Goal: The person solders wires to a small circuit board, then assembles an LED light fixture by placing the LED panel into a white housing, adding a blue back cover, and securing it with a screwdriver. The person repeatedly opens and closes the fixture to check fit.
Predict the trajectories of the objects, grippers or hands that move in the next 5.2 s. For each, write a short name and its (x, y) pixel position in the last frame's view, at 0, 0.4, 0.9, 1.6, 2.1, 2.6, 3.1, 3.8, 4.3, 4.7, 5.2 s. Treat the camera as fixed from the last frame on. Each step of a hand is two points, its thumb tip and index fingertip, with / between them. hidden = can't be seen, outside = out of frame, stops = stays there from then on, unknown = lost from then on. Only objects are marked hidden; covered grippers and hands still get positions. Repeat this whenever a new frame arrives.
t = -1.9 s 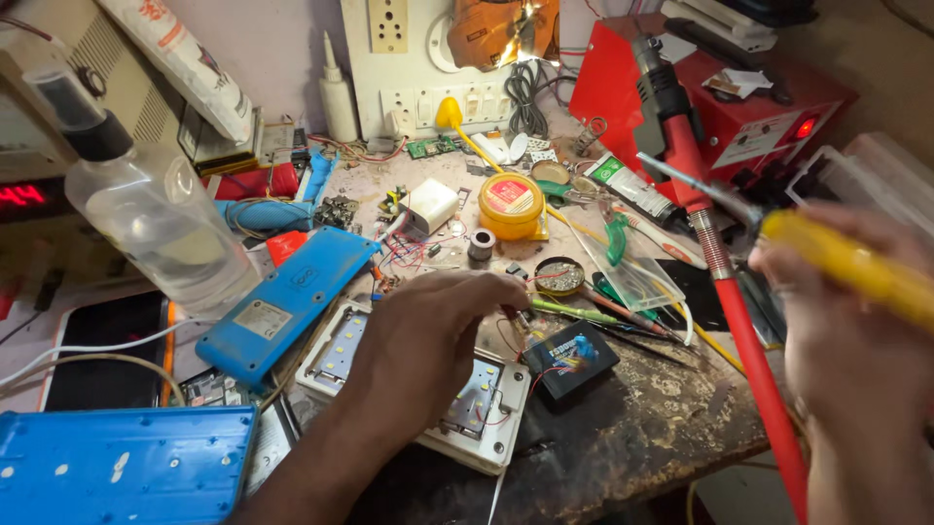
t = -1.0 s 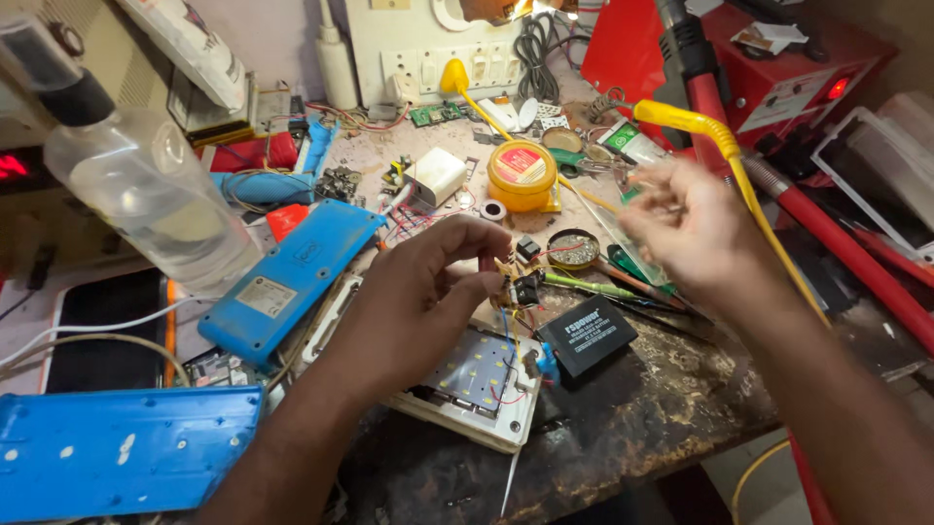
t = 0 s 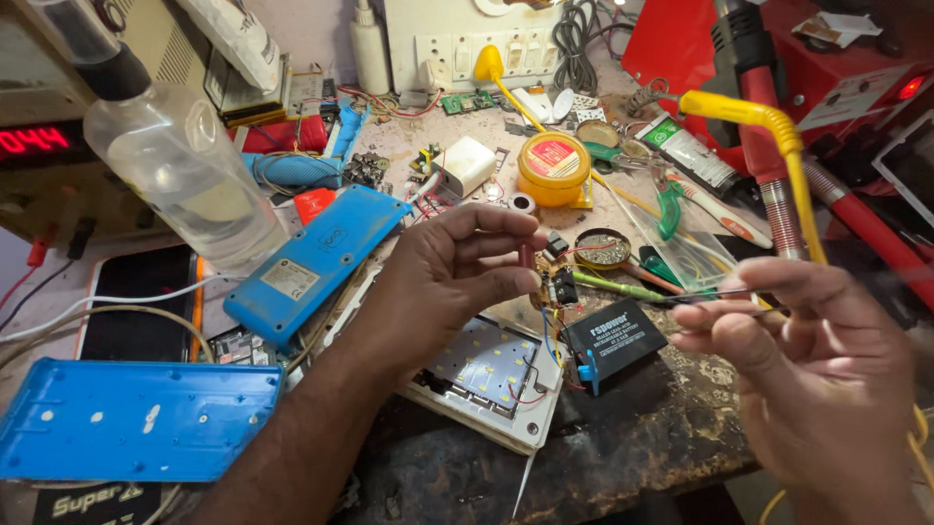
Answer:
small green circuit board with wires: (549, 280) (636, 336) (607, 341) (541, 316) (542, 315) (535, 304) (526, 300) (551, 313) (535, 313) (574, 326) (608, 304)
dark metal tweezers: (722, 293) (749, 321) (718, 331) (656, 309) (660, 312) (656, 295) (660, 268) (656, 278) (711, 259) (674, 325) (685, 276)
left hand: (531, 283)/(533, 233) (622, 338)/(619, 289) (595, 347)/(590, 300) (531, 320)/(528, 273) (530, 318)/(528, 271) (522, 308)/(522, 260) (506, 292)/(507, 251) (536, 310)/(533, 267) (521, 301)/(524, 261) (575, 321)/(565, 275) (599, 298)/(596, 272)
right hand: (734, 328)/(749, 282) (682, 357)/(698, 326) (645, 363)/(653, 337) (568, 338)/(574, 313) (572, 342)/(578, 310) (561, 324)/(567, 297) (571, 301)/(585, 276) (578, 316)/(589, 295) (625, 278)/(645, 270) (620, 338)/(618, 312) (632, 302)/(628, 296)

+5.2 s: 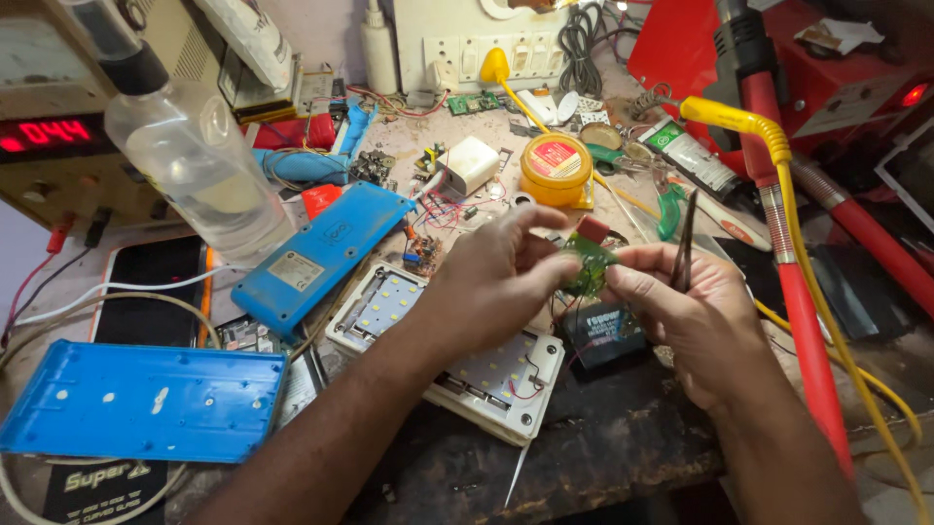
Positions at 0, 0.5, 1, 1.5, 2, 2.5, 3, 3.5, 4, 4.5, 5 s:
small green circuit board with wires: (585, 267) (593, 284) (590, 279) (591, 269) (553, 246) (545, 250) (526, 234) (524, 234) (513, 235) (506, 230) (501, 232)
dark metal tweezers: (684, 248) (685, 267) (663, 267) (687, 258) (662, 267) (661, 285) hidden hidden hidden hidden hidden
left hand: (571, 255)/(572, 227) (566, 277)/(577, 257) (562, 269)/(578, 253) (568, 285)/(585, 218) (561, 274)/(563, 227) (536, 235)/(541, 234) (510, 217)/(517, 215) (501, 220)/(520, 187) (534, 257)/(525, 209) (527, 250)/(518, 205) (511, 257)/(509, 211)
right hand: (615, 267)/(612, 261) (641, 281)/(627, 294) (618, 287)/(613, 292) (634, 266)/(620, 280) (637, 282)/(636, 253) (655, 289)/(653, 252) (594, 336)/(597, 275) (589, 328)/(594, 280) (590, 302)/(595, 258) (582, 300)/(581, 256) (576, 306)/(591, 241)

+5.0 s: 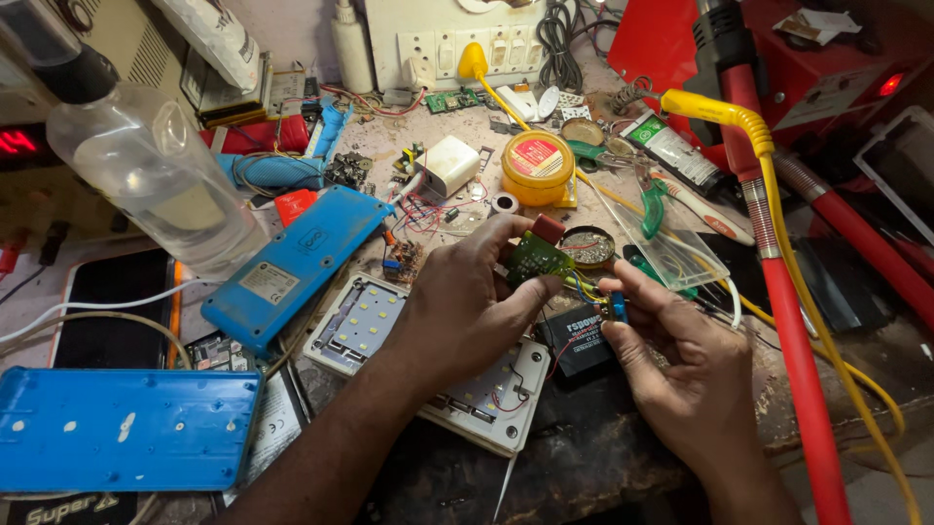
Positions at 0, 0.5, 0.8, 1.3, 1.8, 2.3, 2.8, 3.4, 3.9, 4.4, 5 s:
small green circuit board with wires: (539, 261) (541, 260) (543, 264) (540, 266) (536, 268) (537, 269) (548, 283) (563, 288) (597, 294) (601, 299) (594, 296)
white folding lamp housing: (428, 363) (428, 363) (428, 363) (428, 363) (428, 363) (428, 363) (428, 363) (428, 363) (447, 387) (436, 385) (436, 385)
left hand: (552, 286)/(544, 239) (542, 272)/(540, 231) (544, 276)/(550, 239) (543, 274)/(537, 233) (541, 279)/(534, 236) (537, 280)/(539, 242) (534, 292)/(551, 253) (525, 271)/(517, 221) (393, 379)/(404, 343) (337, 346)/(333, 294) (372, 398)/(399, 319)
right hand: (611, 329)/(624, 264) (605, 346)/(616, 290) (601, 345)/(612, 294) (602, 338)/(612, 289) (601, 335)/(610, 290) (605, 334)/(605, 285) (624, 337)/(615, 317) (586, 315)/(577, 259) (611, 323)/(618, 265) (619, 320)/(640, 261) (451, 427)/(452, 360)

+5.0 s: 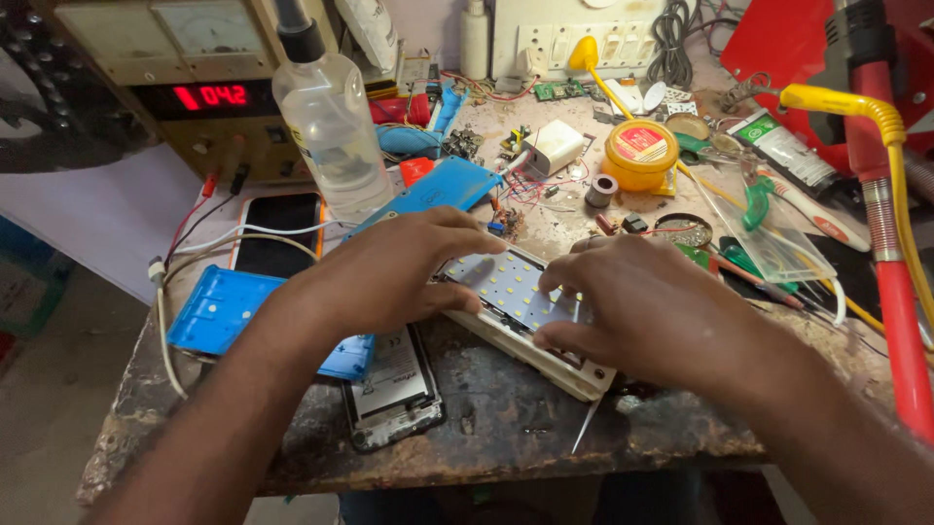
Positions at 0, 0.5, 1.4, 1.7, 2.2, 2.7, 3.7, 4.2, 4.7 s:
LED panel with copper-brown back: (514, 287) (540, 270) (515, 279) (520, 275) (518, 278) (532, 263) (527, 268) (523, 254) (522, 261)
white folding lamp housing: (518, 315) (518, 315) (518, 315) (518, 315) (513, 298) (521, 291) (524, 289) (521, 284) (520, 281)
left hand: (471, 310)/(500, 249) (499, 262)/(506, 234) (467, 213)/(475, 211) (470, 221)/(469, 218) (434, 238)/(444, 223) (441, 244)/(446, 217) (441, 245)/(453, 224) (439, 242)/(450, 220) (451, 234)/(451, 220)
right hand: (537, 339)/(541, 290) (591, 276)/(576, 259) (574, 349)/(579, 279) (565, 345)/(576, 288) (580, 338)/(584, 292) (598, 325)/(606, 282) (587, 327)/(587, 286) (582, 309)/(587, 267) (576, 320)/(580, 285)

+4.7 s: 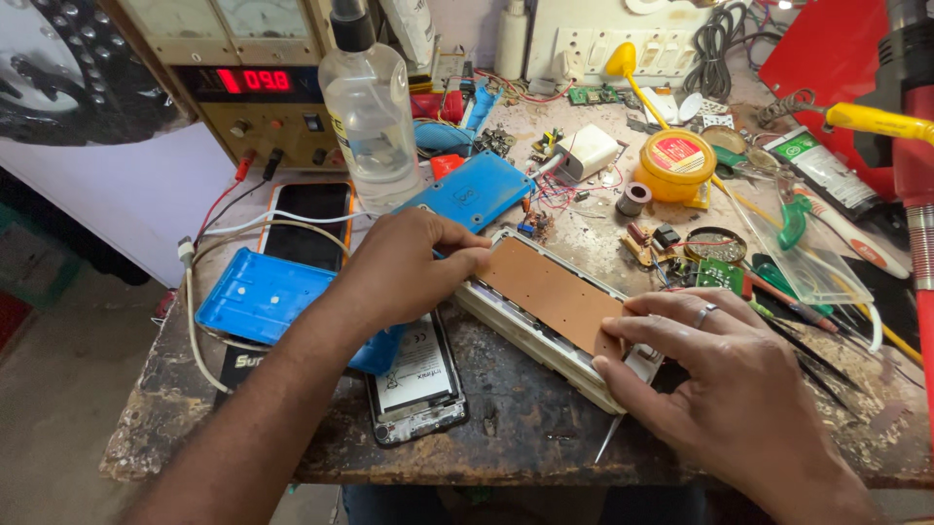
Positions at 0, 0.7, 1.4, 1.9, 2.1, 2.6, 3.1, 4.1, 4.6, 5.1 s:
LED panel with copper-brown back: (553, 295) (568, 305) (561, 302) (565, 304) (565, 304) (558, 314) (541, 333) hidden hidden hidden
white folding lamp housing: (550, 316) (563, 322) (562, 318) (565, 321) (564, 323) (559, 333) (541, 358) (631, 297) (611, 288) (608, 281)
left hand: (483, 263)/(481, 247) (515, 285)/(521, 261) (515, 266)/(497, 233) (519, 262)/(493, 234) (518, 257)/(504, 256) (498, 268)/(486, 270) (491, 301)/(469, 263) (615, 438)/(582, 347) (610, 258)/(610, 215) (596, 248)/(593, 230)
right hand: (609, 365)/(616, 329) (614, 416)/(629, 336) (595, 391)/(617, 348) (607, 393)/(632, 354) (612, 396)/(633, 357) (619, 401)/(631, 349) (542, 413)/(595, 308) (675, 242)/(669, 262) (645, 227)/(627, 220) (655, 258)/(646, 238)

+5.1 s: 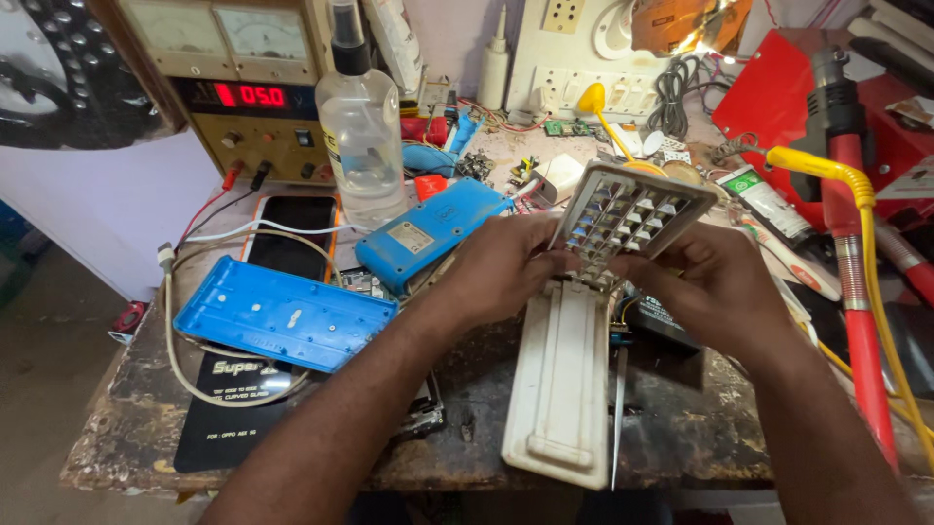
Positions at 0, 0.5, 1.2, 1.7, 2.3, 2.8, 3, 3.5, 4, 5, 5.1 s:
small green circuit board with wires: hidden (650, 278) (632, 251) (646, 265) (649, 225) stops
white folding lamp housing: (584, 292) (587, 308) (578, 285) (569, 289) (558, 275) (569, 269) (569, 264) (569, 254) (564, 252) stops
clear plastic lamp cover: (767, 280) (767, 280) (767, 280) (767, 280) (783, 273) (836, 231) (794, 212) (646, 104) (630, 122) (591, 128) (591, 127)
left hand: (573, 261)/(570, 246) (575, 276)/(573, 266) (572, 251)/(568, 240) (566, 252)/(585, 243) (560, 240)/(571, 233) (569, 226)/(582, 220) (573, 223)/(582, 223) (556, 201)/(577, 199) (529, 185)/(563, 204) (527, 163)/(561, 199) (528, 163)/(562, 199)
right hand: (625, 272)/(617, 254) (610, 301)/(688, 223) (537, 465)/(566, 350) (617, 285)/(613, 251) (735, 288)/(779, 268) (801, 256)/(818, 241) (832, 263)/(864, 243) (692, 90)/(715, 21) (667, 105)/(690, 41) (600, 120)/(629, 55) (597, 120)/(632, 57)

